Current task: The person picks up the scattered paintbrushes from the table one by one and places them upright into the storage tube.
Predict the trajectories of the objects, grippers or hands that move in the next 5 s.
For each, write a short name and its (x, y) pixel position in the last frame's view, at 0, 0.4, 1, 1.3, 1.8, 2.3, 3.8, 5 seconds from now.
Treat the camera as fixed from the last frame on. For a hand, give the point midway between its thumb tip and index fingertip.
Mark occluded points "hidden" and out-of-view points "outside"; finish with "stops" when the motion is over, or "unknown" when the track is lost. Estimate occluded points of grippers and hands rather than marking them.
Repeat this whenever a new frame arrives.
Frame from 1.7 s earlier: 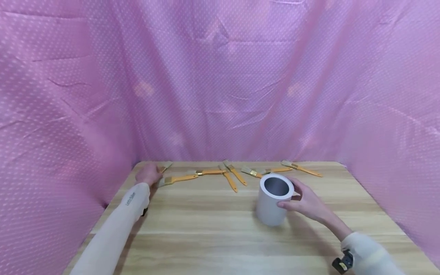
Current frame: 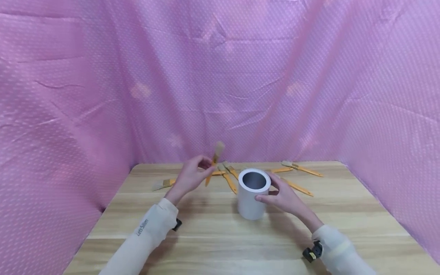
orange-handled paintbrush: (214, 164) (237, 158) (244, 163) (244, 165) (251, 177) (256, 185) stops
left hand: (210, 166) (233, 162) (240, 163) (241, 166) (243, 168) (221, 161) (177, 190) (176, 177)

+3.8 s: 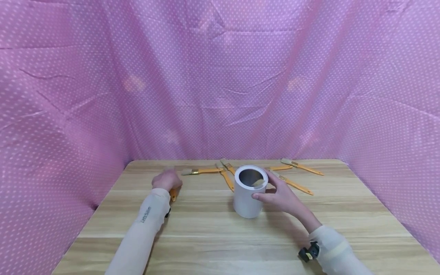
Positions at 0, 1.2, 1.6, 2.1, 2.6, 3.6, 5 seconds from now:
orange-handled paintbrush: (173, 187) (174, 175) (188, 167) (217, 160) (236, 158) (255, 178) (255, 178)
left hand: (174, 189) (172, 176) (186, 168) (215, 164) (234, 162) (243, 172) (209, 168)

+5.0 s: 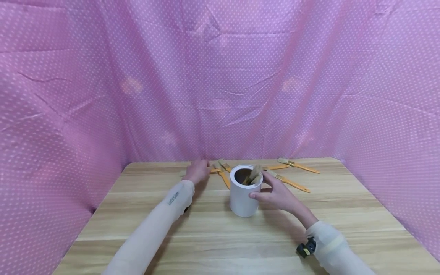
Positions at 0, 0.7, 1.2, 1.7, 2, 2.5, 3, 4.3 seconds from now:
orange-handled paintbrush: (203, 172) (200, 180) (193, 180) (186, 179) (185, 179) (205, 167) (232, 155) (254, 179)
left hand: (206, 168) (198, 180) (190, 180) (184, 174) (183, 178) (202, 172) (231, 161) (248, 174)

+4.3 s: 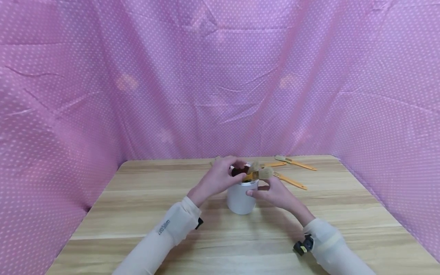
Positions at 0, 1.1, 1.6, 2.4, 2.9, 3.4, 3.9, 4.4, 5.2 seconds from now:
white cylindrical storage tube: (243, 190) (243, 190) (242, 189) (235, 188) (212, 184) (200, 179) (196, 175) stops
orange-handled paintbrush: (250, 176) (247, 175) (200, 163) stops
orange-handled paintbrush: (296, 163) (296, 163) (296, 163) (296, 163) (296, 163) (296, 163) (293, 163) (293, 167) (276, 153)
left hand: (244, 171) (245, 171) (240, 172) (230, 175) (205, 171) (192, 166) (188, 163) stops
right hand: (245, 180) (245, 179) (245, 179) (249, 180) (255, 173) (273, 170) (292, 164) (291, 170) (274, 159)

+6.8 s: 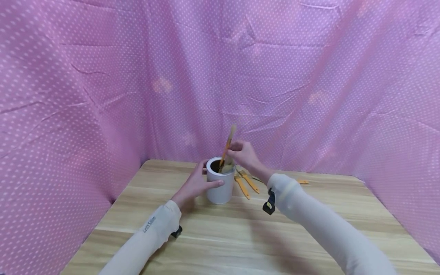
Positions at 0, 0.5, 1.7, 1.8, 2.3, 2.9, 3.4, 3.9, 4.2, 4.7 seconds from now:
orange-handled paintbrush: (227, 148) (222, 164) stops
orange-handled paintbrush: (305, 193) (305, 193) (305, 193) (307, 196) (306, 195) (304, 194) (297, 185) (273, 167) (261, 148) (233, 144)
right hand: (223, 150) (226, 151) (296, 183) (300, 187) (301, 195) (300, 194) (294, 186) (269, 168) (257, 152) (230, 143)

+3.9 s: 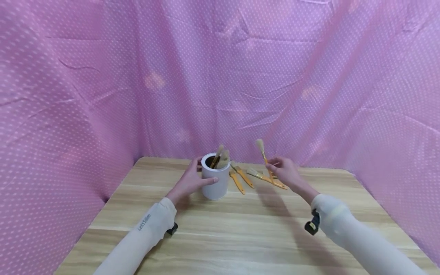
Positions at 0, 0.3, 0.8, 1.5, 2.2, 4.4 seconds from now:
orange-handled paintbrush: (267, 163) (255, 144) (228, 140) (218, 142) (210, 160) (210, 160)
right hand: (263, 164) (251, 148) (225, 139) (214, 142) (230, 144) unknown

